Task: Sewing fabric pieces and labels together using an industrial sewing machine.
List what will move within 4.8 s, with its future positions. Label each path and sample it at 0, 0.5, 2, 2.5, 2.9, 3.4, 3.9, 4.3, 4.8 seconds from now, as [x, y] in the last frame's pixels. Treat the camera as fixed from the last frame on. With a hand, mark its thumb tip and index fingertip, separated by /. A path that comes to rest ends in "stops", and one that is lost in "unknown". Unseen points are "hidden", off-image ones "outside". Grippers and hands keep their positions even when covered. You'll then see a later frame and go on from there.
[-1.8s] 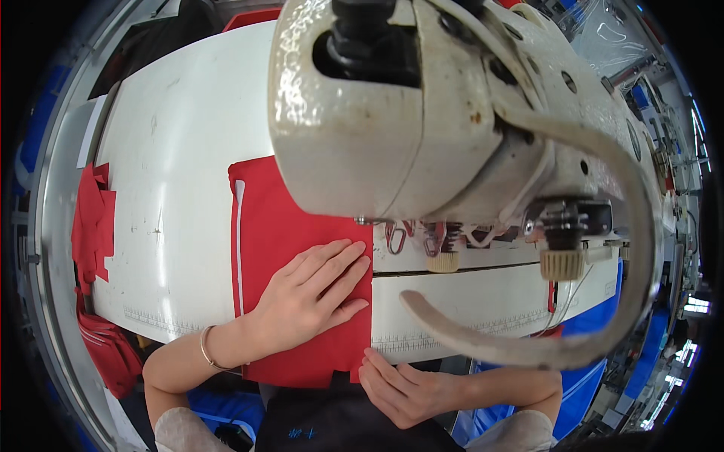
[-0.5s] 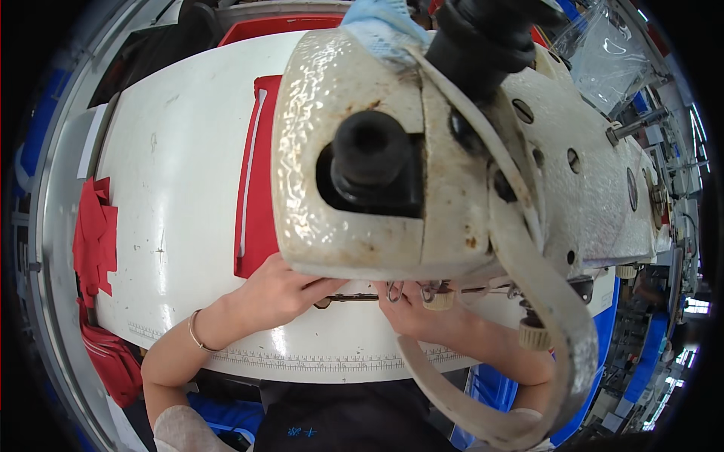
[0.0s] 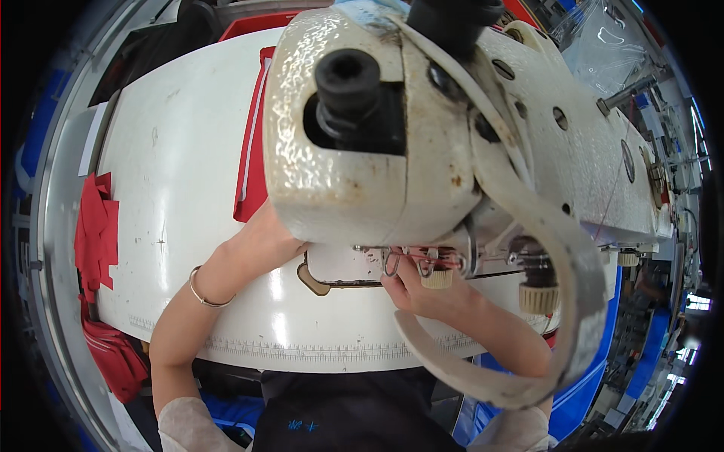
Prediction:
red fabric pouch with white trim: [256, 147] [276, 138] [233, 265] [234, 269] [234, 270] [247, 259] [235, 241] [241, 239] [239, 229]
left hand: [316, 228]/[335, 212] [309, 202]/[331, 179] [341, 257]/[336, 224] [345, 259]/[335, 233] [344, 259]/[325, 239] [336, 258]/[338, 242] [330, 249]/[338, 237] stops
right hand: [387, 269]/[391, 262] [388, 266]/[388, 258] [370, 302]/[358, 286] [385, 296]/[351, 282] [376, 297]/[359, 280] [378, 295]/[359, 271] [376, 269]/[354, 248] [366, 284]/[353, 257] [360, 287]/[354, 270]

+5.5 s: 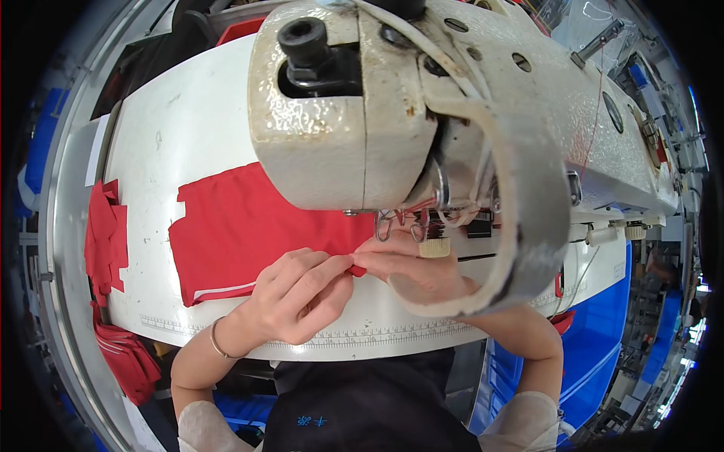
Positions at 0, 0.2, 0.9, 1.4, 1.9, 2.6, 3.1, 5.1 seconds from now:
red fabric pouch with white trim: [262, 228] [263, 231] [265, 236] [255, 240] [229, 217] [220, 213] [221, 203] [242, 222]
left hand: [334, 282]/[338, 271] [335, 281]/[340, 266] [328, 299]/[319, 300] [344, 274]/[352, 246] [334, 235]/[336, 223] [313, 256]/[346, 235] [312, 238]/[332, 226] [248, 287]/[246, 274]
right hand: [371, 274]/[355, 262] [371, 275]/[359, 265] [385, 288]/[368, 276] [393, 310]/[386, 300] [383, 258]/[362, 239] [405, 259]/[385, 250] [405, 240]/[400, 226] [338, 291]/[316, 266]

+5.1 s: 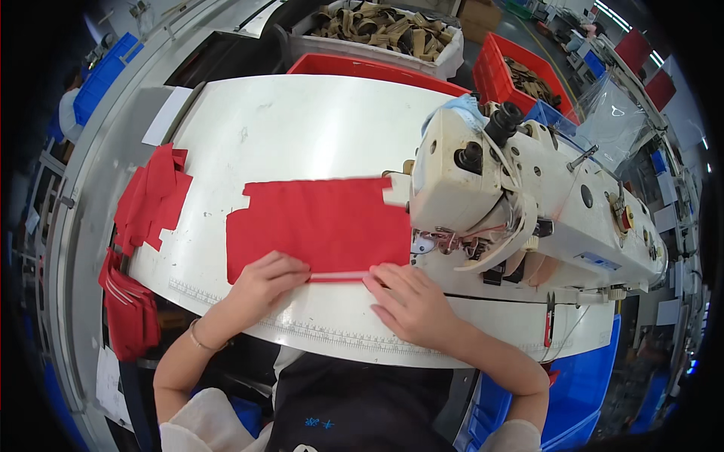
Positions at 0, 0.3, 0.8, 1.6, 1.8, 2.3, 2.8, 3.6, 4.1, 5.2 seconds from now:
red fabric pouch with white trim: [319, 228] [300, 242] [295, 331] [345, 376] [344, 383] [342, 388] [337, 387] [331, 289] [341, 278] [342, 256]
left hand: [301, 283]/[306, 271] [282, 287]/[282, 278] [327, 352]/[328, 287] [350, 348]/[346, 315] [341, 352]/[340, 334] [339, 353]/[342, 336] [334, 350]/[339, 337] [390, 275]/[394, 272] [396, 254]/[405, 238] [410, 222]/[422, 206]
right hand: [381, 304]/[373, 278] [310, 295]/[313, 276] [350, 362]/[366, 328] [380, 359]/[397, 341] [395, 364]/[401, 341] [398, 367]/[407, 347] [401, 365]/[411, 355] [388, 331]/[383, 309] [403, 322]/[399, 300] [412, 305]/[402, 288]

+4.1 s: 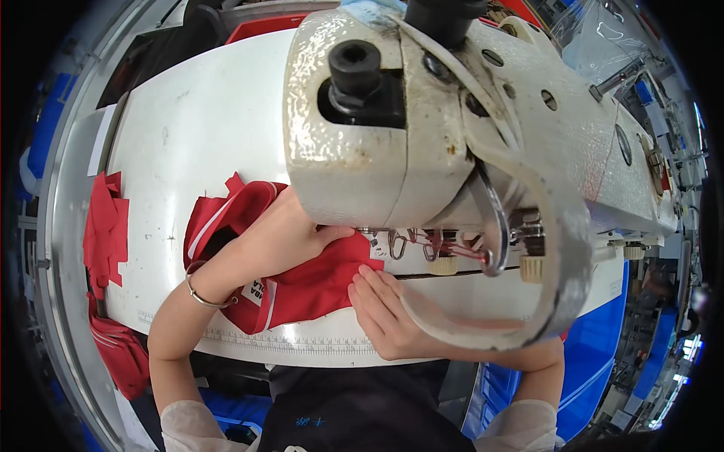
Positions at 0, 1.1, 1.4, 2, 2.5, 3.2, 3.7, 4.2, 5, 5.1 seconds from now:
red fabric pouch with white trim: [288, 277] [281, 252] [254, 216] [258, 172] [258, 159] [182, 263] [287, 353] [331, 401] [346, 399] [341, 403]
left hand: [348, 235]/[356, 213] [357, 192]/[368, 167] [330, 271]/[345, 245] [335, 236]/[351, 224] [333, 223]/[351, 211] [145, 222]/[155, 232] [195, 350]/[215, 352] [329, 386]/[320, 351] [316, 412]/[311, 411] [315, 422]/[302, 422]
right hand: [377, 311]/[366, 288] [386, 289]/[367, 272] [389, 293]/[374, 270] [395, 260]/[389, 242] [401, 254]/[397, 241] [356, 330]/[356, 283] [349, 357]/[356, 344] [350, 395]/[378, 384] [381, 416]/[366, 412] [385, 422]/[386, 413]

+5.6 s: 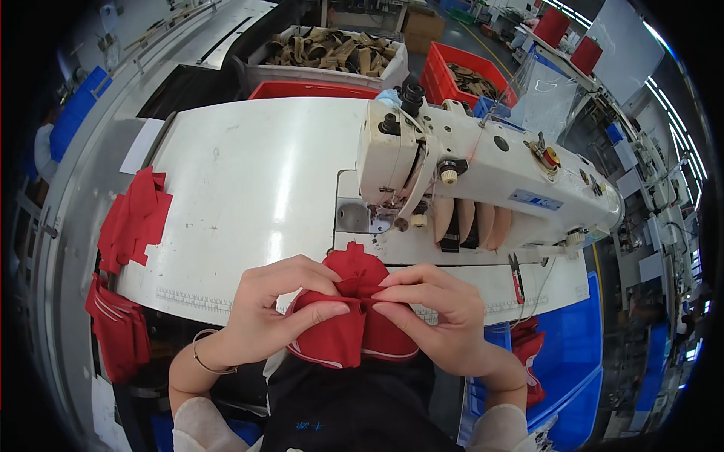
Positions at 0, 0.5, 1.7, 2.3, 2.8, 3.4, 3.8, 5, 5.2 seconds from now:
red fabric pouch with white trim: [355, 311] [355, 298] [311, 267] [312, 248] [317, 240] [301, 221] [298, 194] [251, 171] [256, 250]
left hand: [337, 311]/[334, 294] [330, 296]/[330, 271] [354, 238]/[357, 225] [370, 202]/[378, 193] [372, 191]/[383, 181] [344, 272]/[362, 254] [346, 248]/[360, 235] [239, 163]/[255, 150] [200, 259]/[222, 223]
right hand: [381, 311]/[384, 295] [384, 294]/[389, 273] [374, 296]/[365, 277] [379, 281]/[362, 266] [378, 280]/[370, 257] [386, 278]/[378, 262] [390, 259]/[384, 245] [373, 293]/[368, 272] [331, 289]/[331, 263]

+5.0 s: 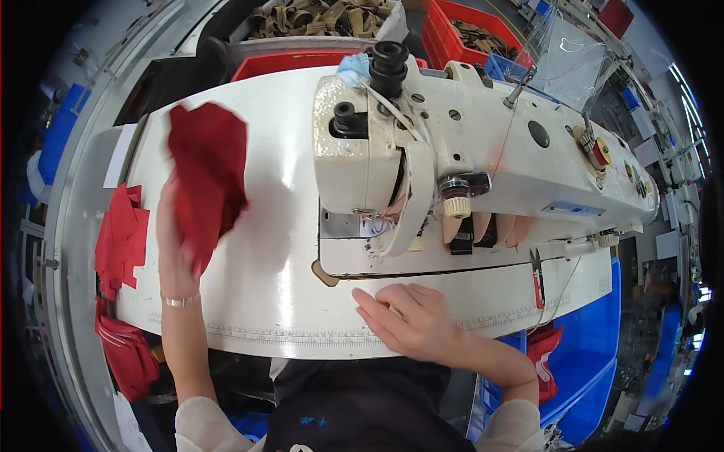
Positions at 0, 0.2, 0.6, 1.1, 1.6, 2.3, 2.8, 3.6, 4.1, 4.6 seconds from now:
red fabric pouch with white trim: [208, 181] [215, 290] [286, 362] [544, 363] hidden hidden hidden hidden hidden hidden
red fabric panel with brand label: hidden hidden hidden hidden [106, 250] [118, 238] [227, 302] [249, 293] stops
red fabric piece with white trim: hidden hidden hidden hidden hidden hidden hidden [121, 354] [123, 342] [85, 358]
left hand: [192, 176]/[209, 154] [167, 299]/[183, 253] [164, 327]/[167, 304] [299, 303]/[303, 283] [202, 251]/[200, 250] [129, 225]/[127, 224] [242, 312]/[248, 284] [114, 340]/[105, 341] [107, 332]/[103, 333] [66, 348]/[64, 338]
right hand: [364, 312]/[355, 294] [304, 332]/[294, 311] [325, 372]/[341, 364] [522, 371]/[534, 348] [447, 334]/[444, 323] [323, 319]/[300, 313] [293, 287]/[284, 270] [363, 305]/[353, 293] [363, 304]/[354, 296] [357, 306]/[348, 296]

